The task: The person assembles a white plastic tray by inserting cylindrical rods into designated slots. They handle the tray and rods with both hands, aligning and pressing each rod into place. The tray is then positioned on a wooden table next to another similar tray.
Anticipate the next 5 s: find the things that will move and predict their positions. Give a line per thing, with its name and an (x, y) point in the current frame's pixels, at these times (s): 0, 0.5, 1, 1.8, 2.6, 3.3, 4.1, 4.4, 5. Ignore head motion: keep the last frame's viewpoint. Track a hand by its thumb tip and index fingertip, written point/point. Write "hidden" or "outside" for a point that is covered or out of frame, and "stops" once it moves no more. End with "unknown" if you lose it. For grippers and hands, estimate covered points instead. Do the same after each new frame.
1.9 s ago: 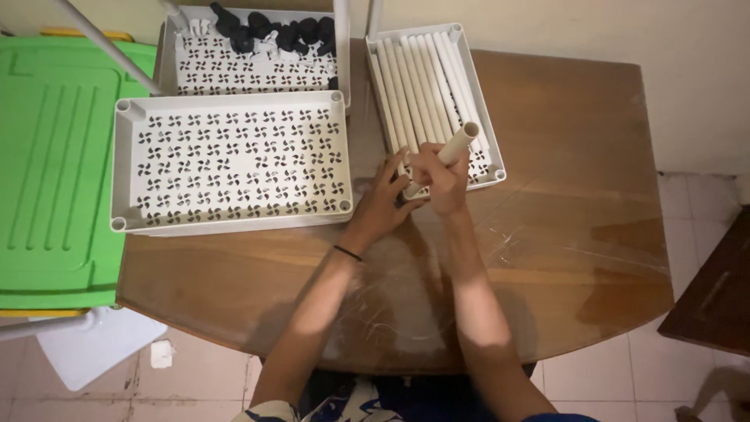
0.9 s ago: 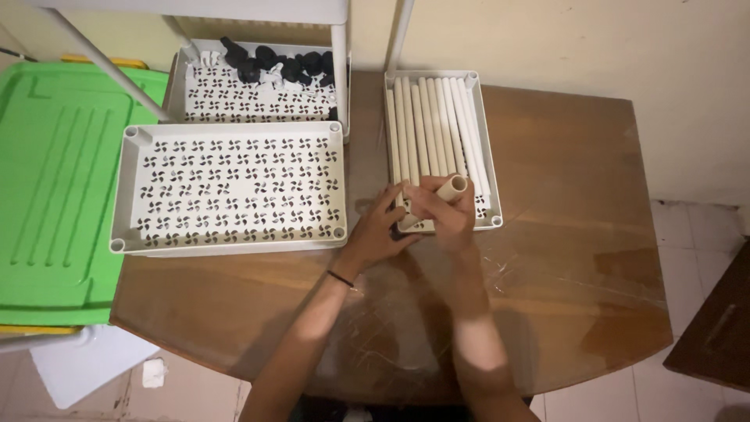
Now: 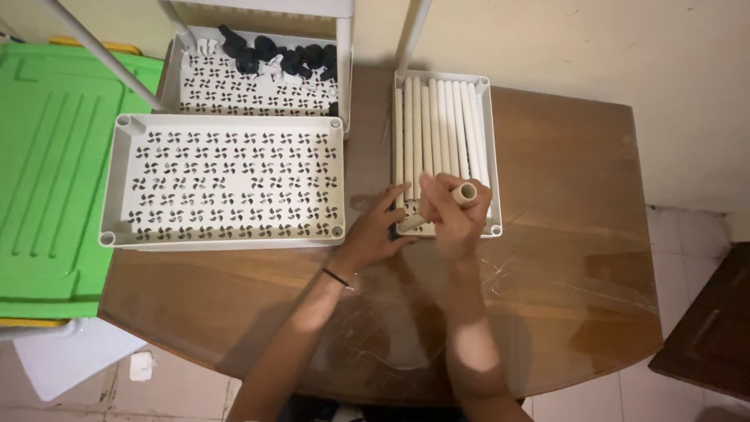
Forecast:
right hand: (430, 179)/(437, 215) (433, 188)/(433, 195) (422, 197)/(430, 228) (433, 181)/(434, 221) (430, 168)/(428, 205) (435, 182)/(437, 191) (411, 187)/(435, 224) (434, 182)/(447, 210) (427, 179)/(427, 210)

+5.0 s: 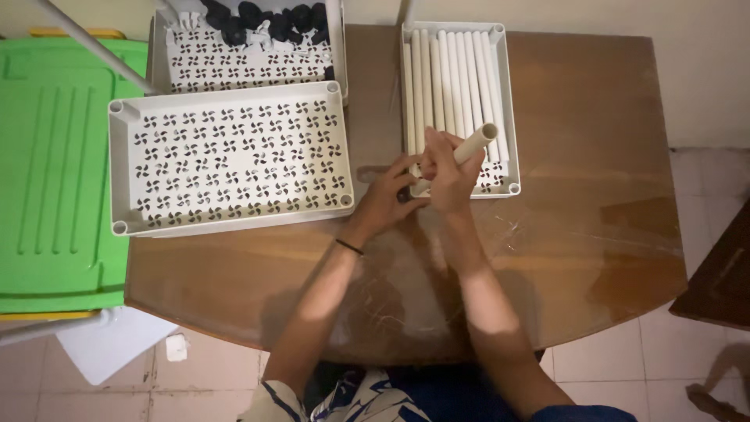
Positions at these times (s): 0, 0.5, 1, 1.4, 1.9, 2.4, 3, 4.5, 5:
white plastic tray holding rods: (458, 108) (456, 108) (460, 107) (458, 109) (457, 106) (456, 106) (456, 105) (487, 126) (481, 123)
left hand: (427, 203)/(418, 186) (426, 205)/(414, 188) (431, 204)/(423, 180) (427, 206)/(418, 188) (429, 204)/(420, 185) (428, 202)/(416, 184) (426, 204)/(419, 188) (441, 208)/(446, 173) (433, 212)/(436, 184)
right hand: (433, 130)/(435, 163) (426, 145)/(438, 173) (452, 138)/(453, 149) (438, 127)/(446, 162) (447, 161)/(456, 156) (450, 130)/(451, 136) (435, 119)/(442, 157) (453, 138)/(443, 171) (431, 160)/(433, 176)

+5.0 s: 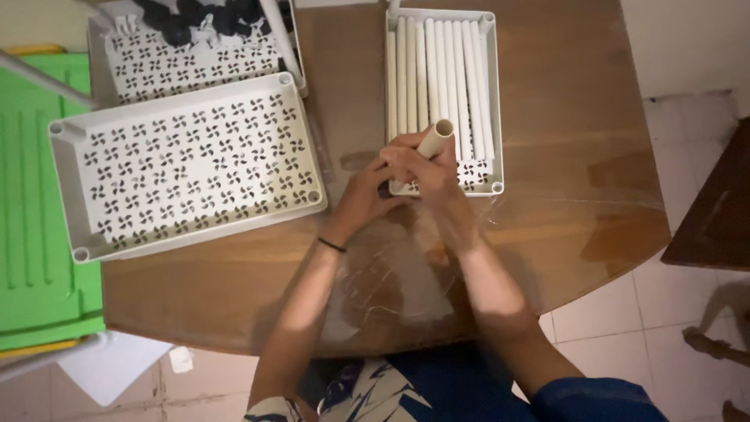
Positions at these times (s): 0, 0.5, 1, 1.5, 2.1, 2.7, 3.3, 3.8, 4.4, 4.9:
white plastic tray holding rods: (444, 101) (442, 100) (437, 102) (434, 103) (438, 107) (434, 108) (441, 108) (424, 102) (418, 96) (408, 104)
white plastic rod: (421, 157) (416, 152) (406, 157) (415, 157) (410, 152) (343, 104) stops
white plastic rod: hidden hidden hidden hidden hidden hidden (405, 75) (508, 101) (561, 158) (505, 140)
left hand: (406, 200)/(406, 171) (414, 202)/(408, 159) (405, 195)/(407, 167) (403, 202)/(405, 173) (407, 202)/(399, 179) (413, 199)/(367, 119) (409, 200)/(378, 125) (391, 174)/(348, 131) (446, 196)/(449, 161) (445, 183)/(446, 162)
right hand: (389, 150)/(393, 168) (390, 162)/(395, 166) (382, 126)/(399, 166) (382, 139)/(389, 169) (394, 144)/(402, 162) (393, 147)/(402, 144) (384, 146)/(406, 140) (451, 149)/(449, 149) (499, 141)/(481, 159) (457, 152)/(452, 162)

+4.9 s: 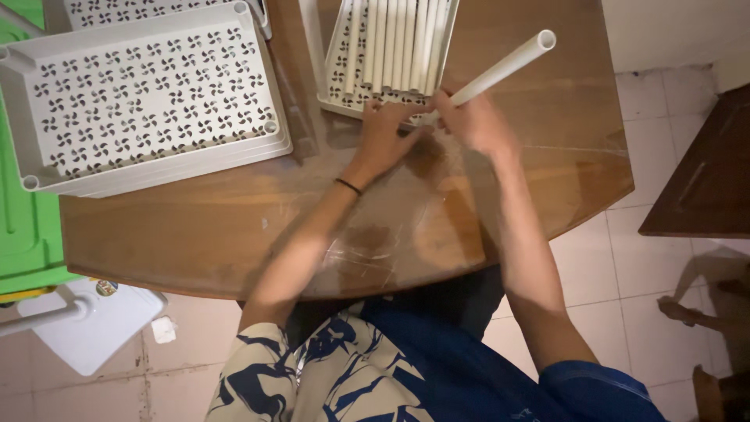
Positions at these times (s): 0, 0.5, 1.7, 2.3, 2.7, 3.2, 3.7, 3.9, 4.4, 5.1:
white plastic tray holding rods: (390, 45) (390, 35) (424, 46) (427, 52) (426, 51) (428, 48) (420, 56) (419, 51) (433, 69) (433, 73)
white plastic rod: (486, 81) (465, 77) (446, 96) (453, 103) (442, 90) (446, 98) (447, 98) (440, 94) (410, 111) (418, 122)
left hand: (427, 129)/(428, 108) (410, 130)/(410, 120) (412, 156)/(408, 137) (412, 158)/(407, 139) (418, 150)/(402, 139) (408, 161)/(405, 140) (412, 165)/(408, 140) (415, 161)/(404, 139) (389, 171)/(386, 154) (387, 170)/(385, 154)
right hand: (438, 93)/(434, 107) (433, 71)/(441, 53) (450, 88)/(487, 93) (441, 64)/(460, 109) (419, 70)/(455, 100) (428, 83)/(448, 95) (436, 66)/(438, 93) (424, 55)/(443, 93) (392, 124)/(424, 121) (395, 86)/(420, 120)

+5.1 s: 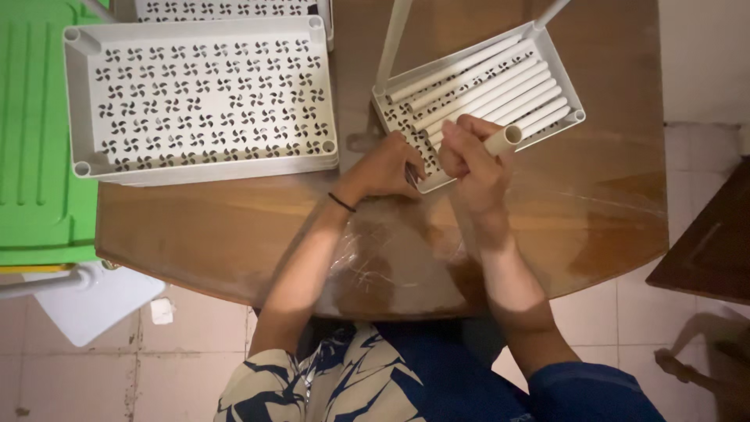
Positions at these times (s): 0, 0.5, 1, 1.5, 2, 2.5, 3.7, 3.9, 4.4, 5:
white plastic tray holding rods: (478, 105) (478, 107) (488, 92) (494, 96) (497, 99) (493, 101) (494, 103) (493, 111) (494, 118) (497, 119)
white plastic rod: (471, 159) (471, 168) (462, 116) (460, 115) (463, 119) (457, 118) (449, 111) (446, 113) (436, 114) (442, 119)
left hand: (418, 194)/(419, 177) (417, 198)/(432, 178) (419, 173)/(416, 156) (419, 173)/(417, 150) (421, 174)/(416, 151) (430, 173)/(412, 148) (432, 165)/(410, 145) (427, 170)/(428, 135) (428, 175)/(424, 139) (424, 170)/(421, 136)
right hand: (454, 122)/(473, 158) (455, 194)/(463, 170) (452, 112)/(479, 123) (441, 82)/(465, 117) (449, 70)/(453, 112) (436, 126)/(451, 137) (428, 71)/(431, 105) (408, 102)/(425, 114) (417, 113)/(436, 121) (424, 68)/(422, 101)

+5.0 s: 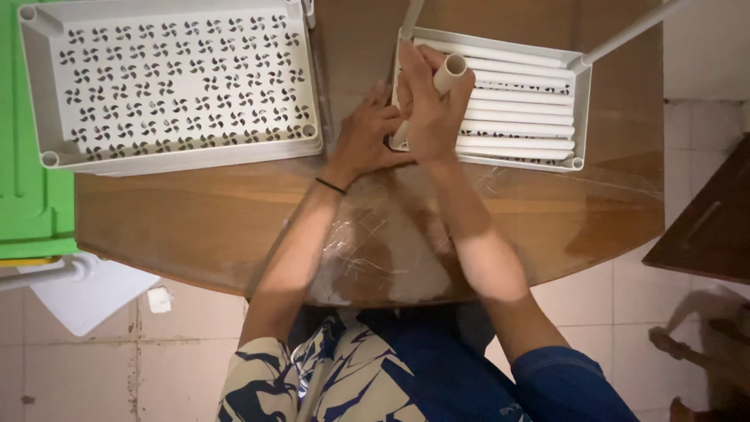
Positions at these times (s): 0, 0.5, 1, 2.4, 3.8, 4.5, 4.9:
white plastic tray holding rods: (490, 101) (485, 99) (482, 88) (487, 111) (488, 99) stops
white plastic rod: (428, 103) (423, 103) (417, 98) (406, 103) (420, 99) (427, 102) (426, 108)
right hand: (407, 49)/(407, 85) (411, 134)/(429, 131) (396, 96)/(417, 108) (379, 100)/(407, 124) (407, 120)/(422, 103) (403, 54)/(422, 90) (401, 52)/(413, 92)

